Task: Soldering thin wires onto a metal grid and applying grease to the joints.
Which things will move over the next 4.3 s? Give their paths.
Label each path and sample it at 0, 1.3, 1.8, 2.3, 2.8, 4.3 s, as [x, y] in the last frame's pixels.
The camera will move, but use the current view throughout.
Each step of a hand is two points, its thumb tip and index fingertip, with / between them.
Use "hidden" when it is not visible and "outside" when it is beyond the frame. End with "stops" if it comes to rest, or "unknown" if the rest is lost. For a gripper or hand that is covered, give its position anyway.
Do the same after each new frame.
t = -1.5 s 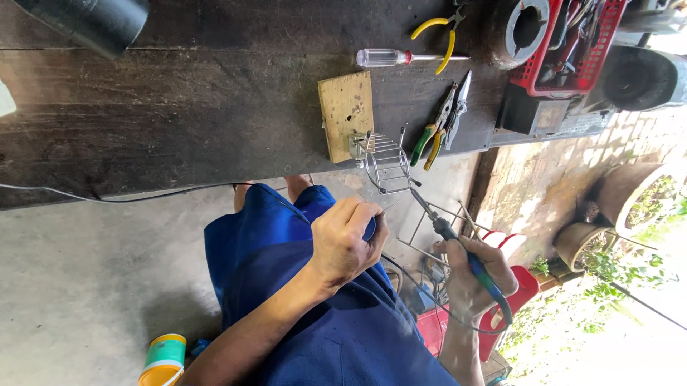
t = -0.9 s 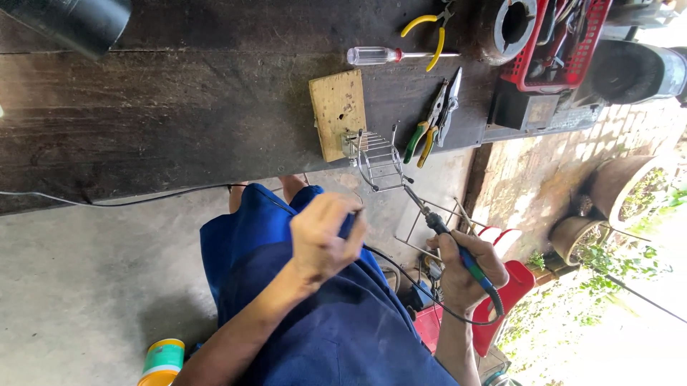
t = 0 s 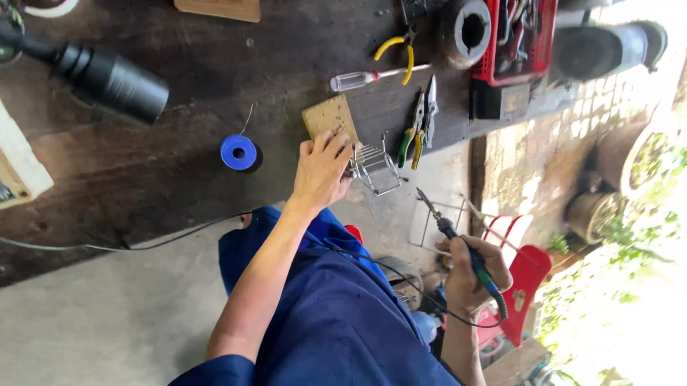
blue and green soldering iron: [459, 244] [454, 202] stops
metal grid mounted on a wooden block: [348, 146] [361, 137] stops
left hand: [347, 179]/[355, 149] [353, 147]/[352, 136] stops
right hand: [457, 237]/[464, 236] [447, 192]/[451, 189] stops

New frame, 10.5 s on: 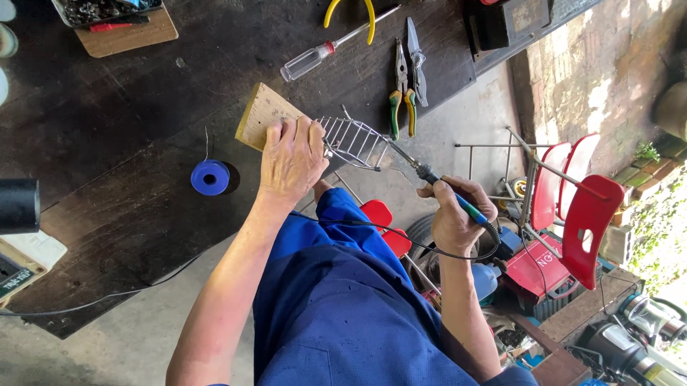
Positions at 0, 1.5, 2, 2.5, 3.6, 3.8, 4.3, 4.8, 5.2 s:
blue and green soldering iron: [443, 189] [416, 199] [415, 197] [415, 200] [413, 209] [413, 209] [430, 212] [362, 233] [153, 133]
metal grid mounted on a wooden block: [309, 130] [295, 125] stops
left hand: [314, 150]/[315, 129] [297, 157]/[303, 126] [298, 158]/[303, 126] [299, 155]/[304, 125] [299, 155]/[303, 125] [298, 155]/[304, 121] [265, 162]/[253, 141] [319, 293]/[332, 247] [197, 328]/[201, 296]
right hand: [432, 184]/[442, 180] [399, 202]/[408, 193] [398, 202]/[410, 193] [397, 206]/[409, 196] [397, 209]/[410, 203] [399, 209]/[411, 205] [414, 207]/[426, 208] [362, 250]/[349, 228] [130, 149]/[106, 106]

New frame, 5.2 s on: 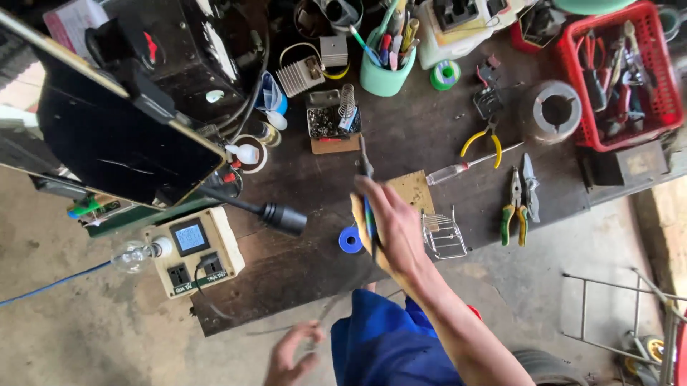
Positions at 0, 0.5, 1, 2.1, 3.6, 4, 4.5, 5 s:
blue and green soldering iron: [368, 198] [343, 132] [343, 129] [343, 129] [343, 129] hidden hidden hidden
metal grid mounted on a wooden block: [427, 214] [427, 214] [427, 214] [421, 219] [495, 193] [526, 202] outside outside
left hand: [316, 354]/[319, 331] [294, 296]/[290, 280] [313, 289]/[299, 274] [434, 229]/[427, 219] [505, 209]/[500, 207] [542, 220]/[535, 197] outside outside
right hand: [355, 204]/[355, 181] [322, 158]/[340, 107] [373, 347]/[376, 348] [552, 257]/[553, 254] [547, 272]/[542, 270] [619, 279]/[616, 277] outside outside

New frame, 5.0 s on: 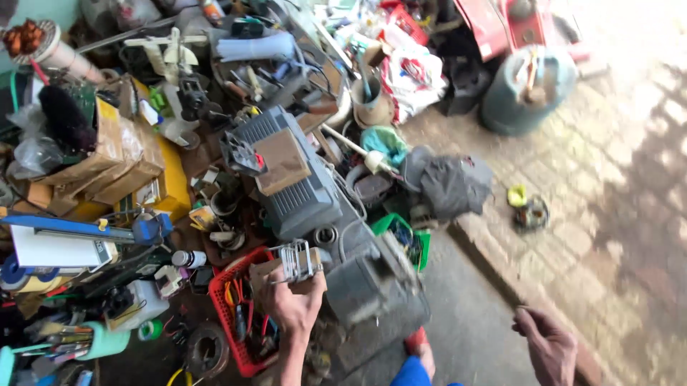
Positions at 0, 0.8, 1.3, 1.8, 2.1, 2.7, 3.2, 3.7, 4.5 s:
metal grid mounted on a wooden block: [288, 268] hidden hidden [300, 234] [294, 227] [478, 204] outside outside outside
small thin applicator brush: hidden hidden hidden hidden [328, 46] [594, 250] outside outside outside
right hand: [520, 311]/[519, 309] [293, 77]/[292, 74] [274, 82]/[279, 86] [277, 55]/[282, 62] [334, 56]/[342, 71] [610, 250]/[598, 249] outside outside outside

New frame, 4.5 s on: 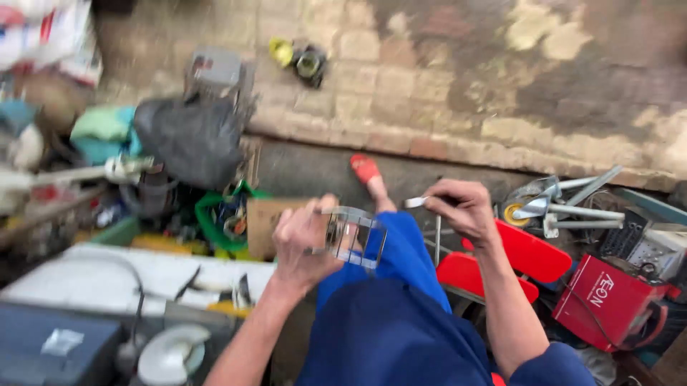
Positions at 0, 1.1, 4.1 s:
metal grid mounted on a wooden block: [317, 232] [281, 195] [290, 166]
left hand: [340, 228]/[337, 208] [311, 193]/[292, 164] [309, 145]/[290, 143]
right hand: [419, 200]/[421, 201] [420, 202]/[422, 203] [347, 10]/[355, 16]

